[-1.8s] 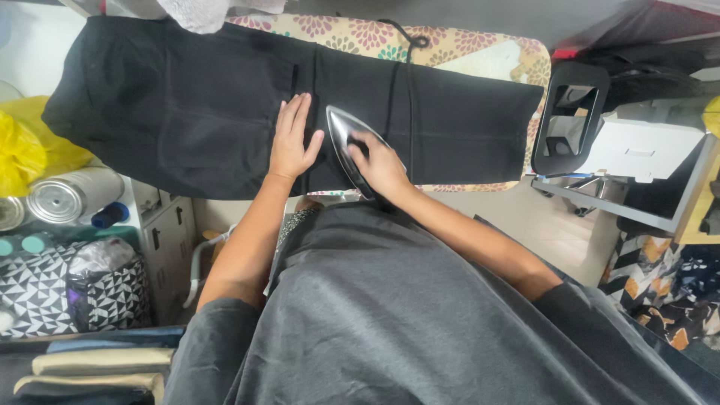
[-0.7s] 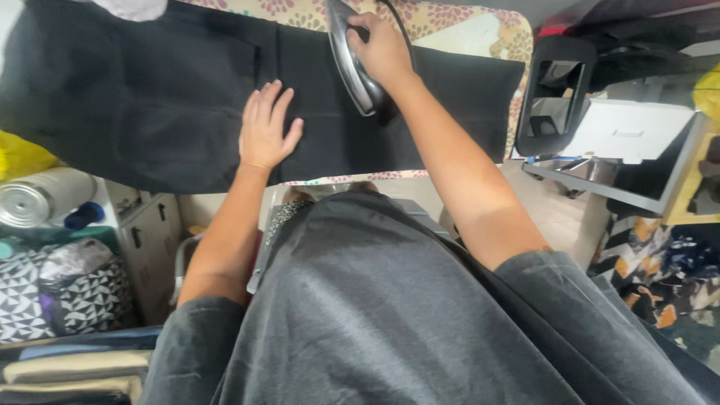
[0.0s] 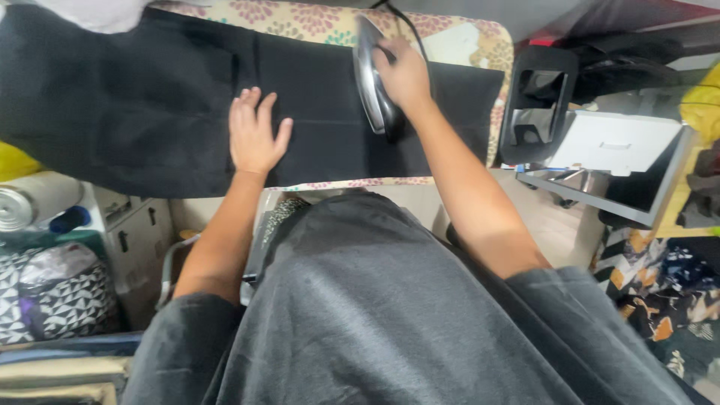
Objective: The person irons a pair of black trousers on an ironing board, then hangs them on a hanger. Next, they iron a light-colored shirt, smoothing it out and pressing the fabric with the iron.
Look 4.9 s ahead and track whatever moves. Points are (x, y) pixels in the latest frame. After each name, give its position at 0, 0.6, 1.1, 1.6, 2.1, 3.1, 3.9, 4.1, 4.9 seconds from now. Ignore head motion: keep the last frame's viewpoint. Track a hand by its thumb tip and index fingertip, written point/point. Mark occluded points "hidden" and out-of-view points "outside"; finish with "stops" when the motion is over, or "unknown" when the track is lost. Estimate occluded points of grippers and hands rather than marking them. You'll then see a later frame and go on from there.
black and silver clothes iron: (376, 79) (443, 113) (478, 139) (478, 125) (383, 88) (224, 129) (274, 161) (321, 129) (462, 121)
left hand: (288, 120)/(271, 95) (285, 118)/(272, 95) (282, 116)/(269, 92) (279, 117)/(269, 93) (271, 116)/(263, 97) (256, 131)/(253, 94) (260, 121)/(250, 82) (305, 122)/(299, 96) (311, 133)/(302, 100)
right hand: (377, 53)/(385, 44) (425, 93)/(431, 89) (457, 125)/(464, 117) (458, 99)/(462, 96) (381, 58)/(389, 48) (302, 115)/(306, 107) (336, 161)/(338, 150) (377, 106)/(378, 108) (466, 89)/(472, 90)

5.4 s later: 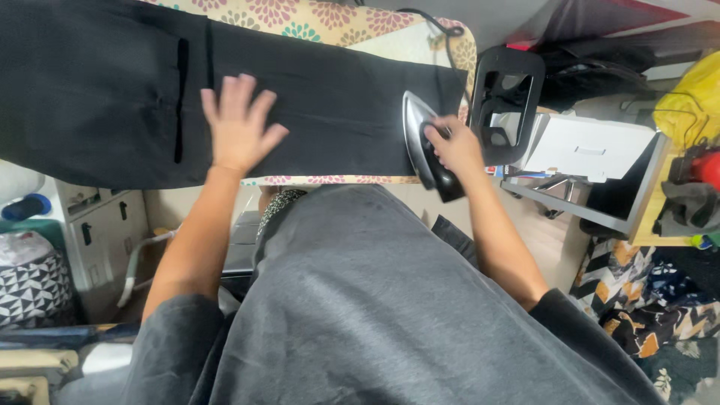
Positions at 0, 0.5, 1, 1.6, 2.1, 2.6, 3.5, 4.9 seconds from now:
black and silver clothes iron: (429, 143) (508, 78) (495, 73) (492, 80) (496, 86) (496, 86) (496, 86) outside
black trousers: (202, 99) (209, 97) (192, 96) (181, 91) (190, 90) (236, 98) (273, 100) (307, 99)
left hand: (284, 129)/(268, 94) (362, 156)/(360, 157) (316, 138)/(308, 101) (302, 128)/(301, 117) (233, 124)/(209, 105) (199, 93)/(189, 94) (346, 82)/(357, 68) (462, 145)/(467, 125)
right hand: (431, 136)/(436, 132) (539, 67)/(523, 75) (529, 77)/(510, 87) (518, 97)/(506, 94) (358, 108)/(379, 103) (466, 83)/(465, 78) (425, 108)/(446, 99) outside

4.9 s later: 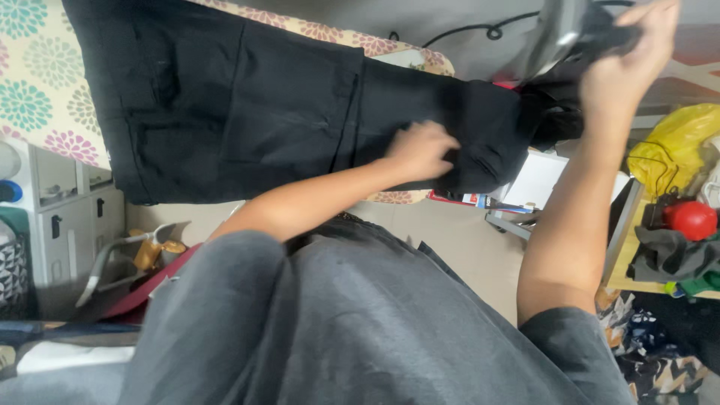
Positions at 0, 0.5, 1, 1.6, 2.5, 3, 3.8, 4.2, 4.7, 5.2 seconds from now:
black and silver clothes iron: (571, 39) (382, 94) (290, 145) (243, 159) (192, 151) (173, 152) (331, 103) (324, 72) (267, 41) (255, 36)
black trousers: (292, 110) (287, 111) (296, 109) (285, 103) (268, 98) (271, 98) (277, 98) (283, 89) (272, 98) (294, 104)
left hand: (437, 167)/(443, 150) (264, 131)/(259, 116) (199, 75)/(162, 47) (155, 150)/(149, 141) (147, 108)/(140, 100) (139, 118)/(133, 105) (218, 95)/(208, 76) (233, 27)/(222, 27) (274, 183)/(279, 179) (173, 27)/(175, 31)
right hand: (611, 35)/(615, 39) (408, 98)/(407, 71) (284, 155)/(289, 139) (246, 167)/(251, 149) (202, 167)/(207, 148) (179, 166)/(187, 147) (336, 98)/(351, 88) (328, 63)/(342, 57) (263, 24)/(278, 20) (252, 38)/(266, 28)

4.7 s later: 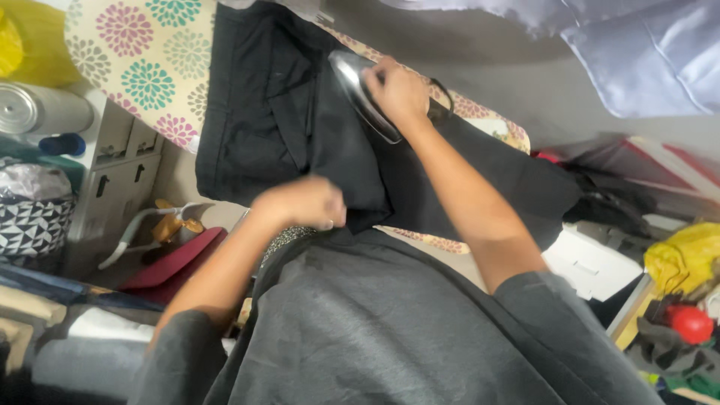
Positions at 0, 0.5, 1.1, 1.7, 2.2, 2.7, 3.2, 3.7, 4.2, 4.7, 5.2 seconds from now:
black and silver clothes iron: (367, 94) (361, 90) (303, 40) (298, 25) (326, 58) (380, 110) (344, 92) (418, 180) (329, 90) (358, 157) (401, 120)
black trousers: (354, 146) (362, 146) (353, 141) (348, 142) (347, 142) (344, 140) (350, 158) (367, 157) (300, 117) (304, 117) (316, 136)
left hand: (334, 226)/(337, 221) (276, 49)/(276, 53) (250, 40)/(237, 42) (248, 38)/(230, 35) (248, 37)/(235, 35) (227, 90)/(218, 87) (226, 93)/(205, 91) (227, 92)/(206, 83) (205, 78)/(181, 86) (284, 144)/(291, 141) (354, 200)/(352, 144)
right hand: (364, 73)/(376, 70) (349, 82)/(363, 75) (309, 46)/(325, 40) (293, 16)/(308, 6) (330, 55)/(351, 55) (388, 90)/(392, 92) (349, 83)/(361, 86) (415, 172)/(423, 166) (327, 74)/(345, 68) (357, 164)/(366, 149) (417, 96)/(424, 93)

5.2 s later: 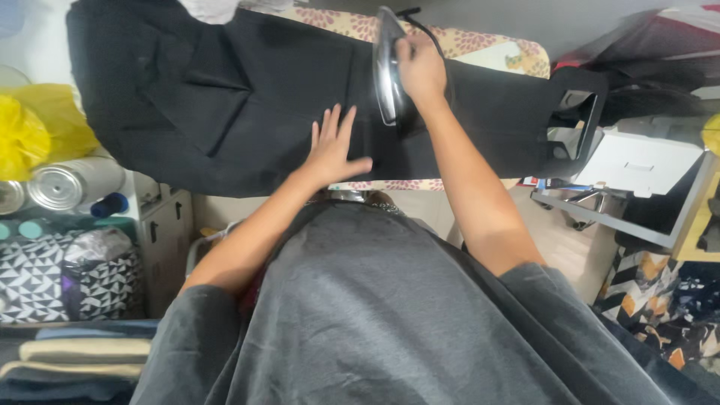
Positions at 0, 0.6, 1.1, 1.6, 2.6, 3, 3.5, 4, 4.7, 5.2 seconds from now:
black and silver clothes iron: (390, 70) (442, 153) (487, 170) (595, 90) (556, 115) stops
black trousers: (309, 107) (309, 107) (309, 107) (281, 112) (244, 102) (248, 100) (290, 115) (307, 114) (388, 124) (431, 138)
left hand: (367, 166)/(349, 111) (372, 195)/(358, 133) (383, 183)/(383, 151) (396, 137)/(396, 129) (197, 92)/(139, 91) (171, 80)/(163, 90) (449, 163)/(434, 154) (496, 190)/(487, 176) (373, 116)/(353, 88) (400, 163)/(416, 120)
right hand: (399, 38)/(406, 33) (438, 150)/(442, 141) (473, 175)/(476, 159) (617, 71)/(592, 79) (381, 116)/(390, 100) (396, 110)/(397, 102) (466, 143)/(459, 102) (507, 135)/(491, 110) (659, 125)/(646, 96) (687, 179)/(678, 161)

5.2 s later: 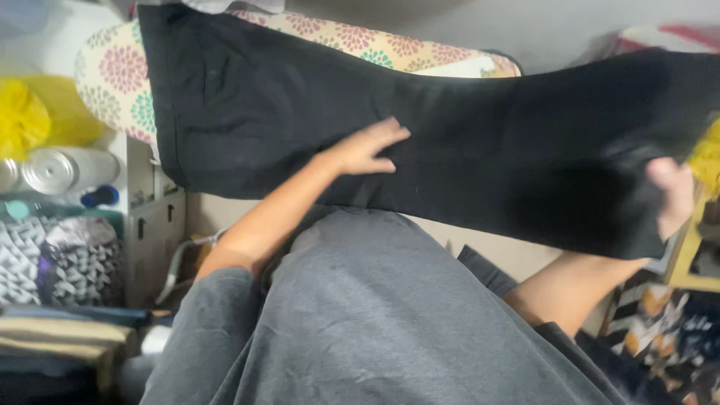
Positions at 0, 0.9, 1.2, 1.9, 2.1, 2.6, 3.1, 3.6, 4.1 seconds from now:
black trousers: (405, 135) (371, 140) (505, 198) (564, 236) (579, 223) (576, 214) (607, 221) (644, 238) (613, 231)
left hand: (389, 165)/(403, 124) (333, 103)/(328, 96) (402, 190)/(396, 184) (525, 250)/(546, 227) (559, 229)/(574, 199) (590, 187)/(591, 182) (603, 176)/(603, 171) (627, 244)/(659, 224) (625, 234)/(609, 221)
right hand: (648, 170)/(640, 153) (580, 214)/(581, 210) (704, 263)/(712, 252) (578, 263)/(588, 248) (587, 256)/(599, 244) (599, 240)/(615, 228) (637, 261)/(652, 254) (634, 263)/(642, 255) (662, 205)/(655, 201)

